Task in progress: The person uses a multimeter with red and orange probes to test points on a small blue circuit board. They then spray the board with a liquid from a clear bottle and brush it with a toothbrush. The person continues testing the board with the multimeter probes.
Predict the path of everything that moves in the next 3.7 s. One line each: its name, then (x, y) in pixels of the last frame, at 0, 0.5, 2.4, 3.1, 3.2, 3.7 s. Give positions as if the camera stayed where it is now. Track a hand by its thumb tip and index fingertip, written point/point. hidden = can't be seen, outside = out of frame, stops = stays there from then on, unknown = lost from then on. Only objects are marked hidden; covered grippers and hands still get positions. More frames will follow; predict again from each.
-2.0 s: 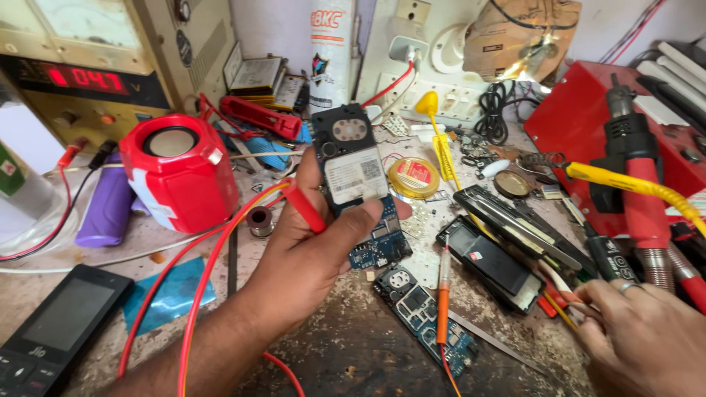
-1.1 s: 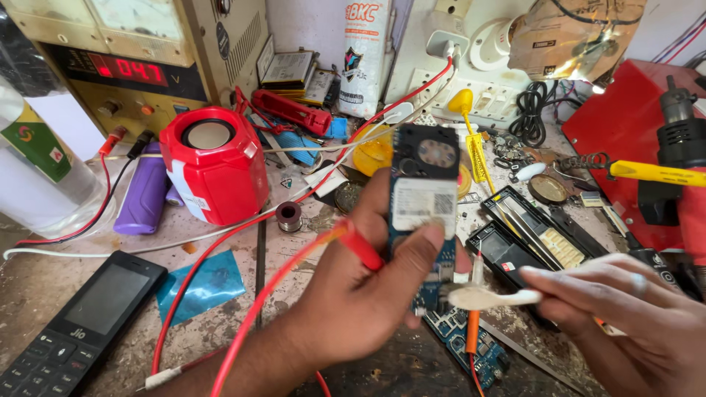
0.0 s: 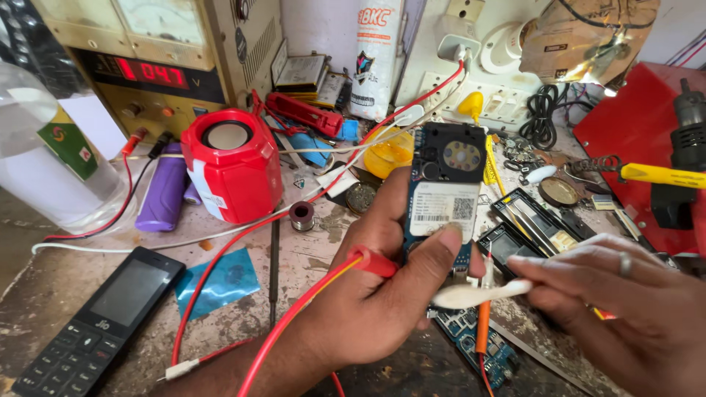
blue circuit board with white label: (443, 212) (419, 187) (356, 150) (364, 148) (354, 141) (435, 290)
red multimeter probe: (375, 262) (342, 236) (329, 167) (276, 213) (251, 217) (246, 282)
white and orange toothbrush: (513, 289) (536, 223) (567, 267) stops
clear spray bottle with black nozzle: (50, 152) (50, 152) (475, 134) (424, 303) (418, 304) (380, 347)
small clear bottle cap: hidden hidden hidden (488, 224) (468, 229) hidden
left hand: (446, 233)/(454, 185) (424, 207)/(427, 142) (371, 166)/(377, 161) (375, 161)/(398, 122) (363, 159)/(398, 119) (418, 368)/(507, 272)
right hand: (548, 285)/(531, 248) (557, 237)/(546, 214) unknown

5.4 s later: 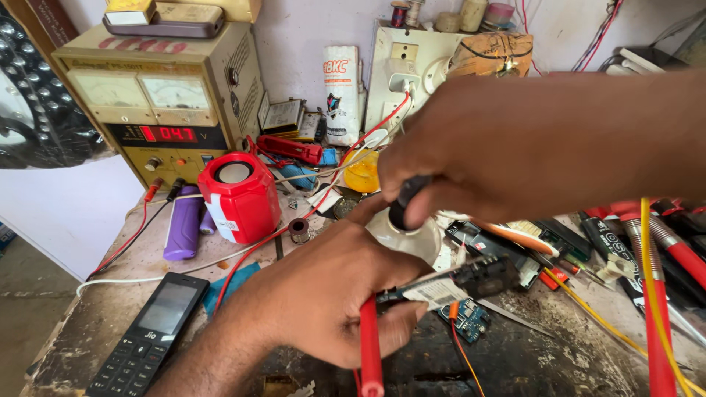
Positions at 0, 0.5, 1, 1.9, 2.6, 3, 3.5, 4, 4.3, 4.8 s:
blue circuit board with white label: (447, 287) (445, 293) (295, 131) (335, 100) (310, 81) (290, 89) (264, 103) (410, 162) (417, 183) (436, 202)
red multimeter probe: (370, 344) (327, 338) (233, 177) (280, 148) (265, 137) (243, 133) (174, 115) (313, 191) (333, 216) (355, 209)
white and orange toothbrush: (513, 235) (513, 235) (513, 235) (513, 235) (513, 235) (513, 235) (513, 235) (486, 226) (535, 191) (487, 285)
clear spray bottle with black nozzle: (403, 234) (402, 235) (395, 261) (383, 250) (352, 238) (354, 234) (347, 201) (361, 169) stops
small clear bottle cap: (417, 190) (524, 191) hidden hidden hidden hidden hidden hidden hidden hidden
left hand: (407, 322)/(374, 306) (404, 326)/(382, 314) (305, 137)/(328, 119) (345, 108)/(363, 93) (324, 98)/(336, 73) (300, 99)/(316, 78) (263, 96)/(292, 91) (408, 171)/(433, 160) (412, 168)/(452, 172) (436, 189)/(462, 193)
right hand: (385, 211)/(398, 180) (513, 210)/(498, 186) (434, 218)/(431, 190) (369, 253)/(412, 165) (324, 215)/(356, 136) (330, 205)/(371, 124) (315, 195)/(363, 119) (476, 230)/(479, 220) (536, 225)/(530, 195) (521, 324)/(501, 282)

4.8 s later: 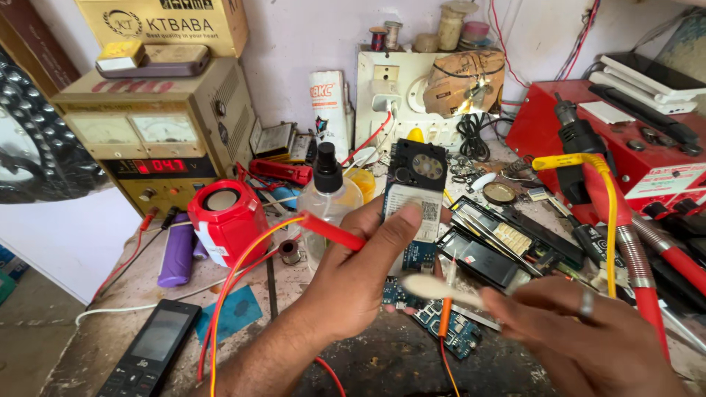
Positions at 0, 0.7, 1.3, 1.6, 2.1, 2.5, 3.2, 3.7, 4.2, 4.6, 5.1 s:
blue circuit board with white label: (413, 221) (364, 192) (352, 188) (347, 184) (341, 188) (335, 190) (340, 205) (348, 206) (343, 201) (334, 199) (342, 204)
red multimeter probe: (333, 232) (289, 240) (287, 264) (278, 257) (290, 278) (299, 288) (339, 310) (343, 313) (330, 294) (319, 301) (334, 305)
white and orange toothbrush: (477, 300) (475, 325) (438, 317) (459, 334) (430, 295) (409, 314) (406, 285) (408, 291) (403, 298) (397, 300) (404, 284)
left hand: (409, 209)/(439, 210) (360, 184)/(398, 178) (359, 190)/(388, 175) (347, 186)/(380, 170) (349, 193)/(371, 170) (347, 203)/(362, 179) (352, 209)/(355, 186) (358, 213)/(364, 198) (351, 205)/(359, 199) (349, 204)/(361, 202) (353, 212)/(364, 207)
right hand: (513, 339)/(489, 296) (484, 336)/(478, 301) (448, 345)/(451, 315) (451, 347)/(456, 317) (430, 337)/(437, 306) (409, 338)/(412, 309) (410, 330)/(418, 301) (397, 327)/(407, 298) (399, 328)/(409, 303) stops

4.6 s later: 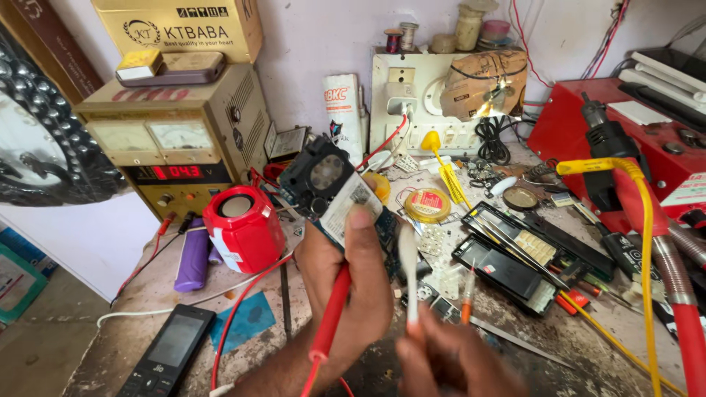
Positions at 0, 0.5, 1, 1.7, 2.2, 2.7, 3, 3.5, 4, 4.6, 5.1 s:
blue circuit board with white label: (347, 207) (355, 212) (371, 206) (376, 202) (370, 203) (362, 194) (370, 194) (407, 190) (407, 210) stops
red multimeter probe: (332, 312) (348, 316) (303, 284) (309, 255) (306, 262) (296, 257) (311, 243) (359, 215) (358, 243) (355, 253) (362, 263)
white and orange toothbrush: (413, 309) (420, 292) (475, 319) (470, 318) (461, 321) (450, 317) (451, 316) (472, 318) (470, 319) (468, 327) (469, 330)
left hand: (363, 212)/(375, 210) (367, 220)/(379, 215) (372, 209)/(400, 193) (380, 198)/(406, 192) (380, 200)/(407, 193) (370, 196)/(395, 184) (379, 194)/(402, 186) (415, 186)/(429, 180) (415, 208)/(428, 204) (415, 215)/(427, 202) (415, 220)/(427, 212)
right hand: (412, 336)/(423, 312) (411, 336)/(428, 312) (480, 354)/(488, 316) (480, 334)/(476, 305) (479, 341)/(477, 315) (465, 342)/(463, 314) (463, 339)/(463, 313) (482, 344)/(488, 313) (484, 360)/(488, 326) (481, 360)/(488, 331) (473, 361)/(483, 333)

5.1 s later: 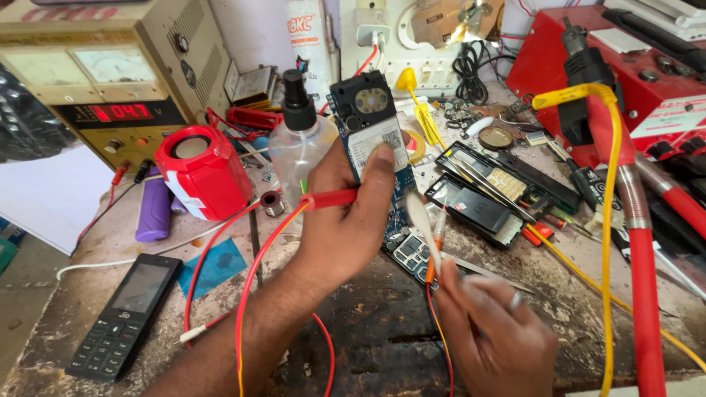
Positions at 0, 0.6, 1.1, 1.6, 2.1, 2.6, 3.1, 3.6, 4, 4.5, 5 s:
blue circuit board with white label: (375, 149) (365, 150) (367, 152) (381, 155) (378, 151) (362, 139) (345, 125) (361, 135) stops
red multimeter probe: (330, 200) (332, 199) (324, 205) (307, 188) (315, 184) (293, 181) (268, 178) (277, 185) (279, 186) (277, 185) (283, 193)
white and orange toothbrush: (438, 262) (434, 256) (428, 242) (468, 278) (454, 274) (463, 293) (475, 287) (463, 198) (460, 187) (459, 186) (454, 185)
left hand: (383, 152)/(396, 145) (381, 154)/(386, 138) (382, 157)/(393, 152) (385, 153)/(413, 139) (386, 153)/(408, 143) (368, 138)/(390, 125) (351, 125)/(379, 111) (366, 136)/(392, 117) stops
right hand: (441, 290)/(452, 264) (433, 283)/(444, 253) (432, 270)/(442, 241) (476, 304)/(483, 274) (457, 293)/(463, 265) (461, 309)/(469, 283) (472, 305)/(480, 271) (433, 252)/(457, 197) (423, 239)/(453, 180) stops

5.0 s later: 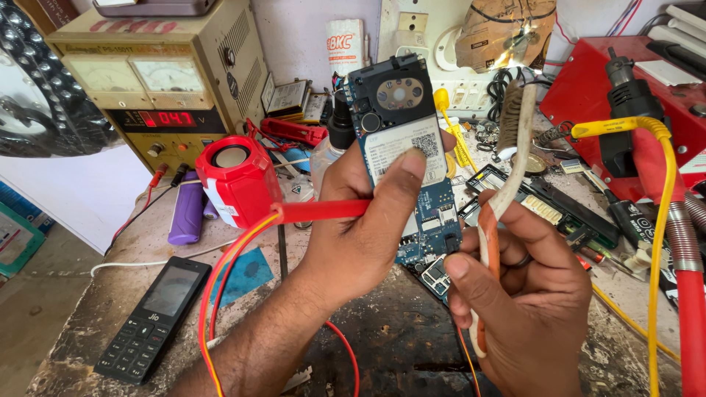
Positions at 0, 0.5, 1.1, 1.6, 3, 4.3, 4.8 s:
blue circuit board with white label: (405, 158) (404, 158) (401, 159) (402, 160) (404, 163) (409, 163) (411, 175)
red multimeter probe: (322, 211) (324, 200) (321, 201) (319, 203) (313, 211) (325, 212) (322, 261)
left hand: (415, 161)/(437, 141) (412, 159)/(437, 142) (411, 159)/(436, 141) (412, 159)/(440, 144) (409, 164)/(440, 149) (418, 166)/(442, 149) (426, 189)/(447, 171)

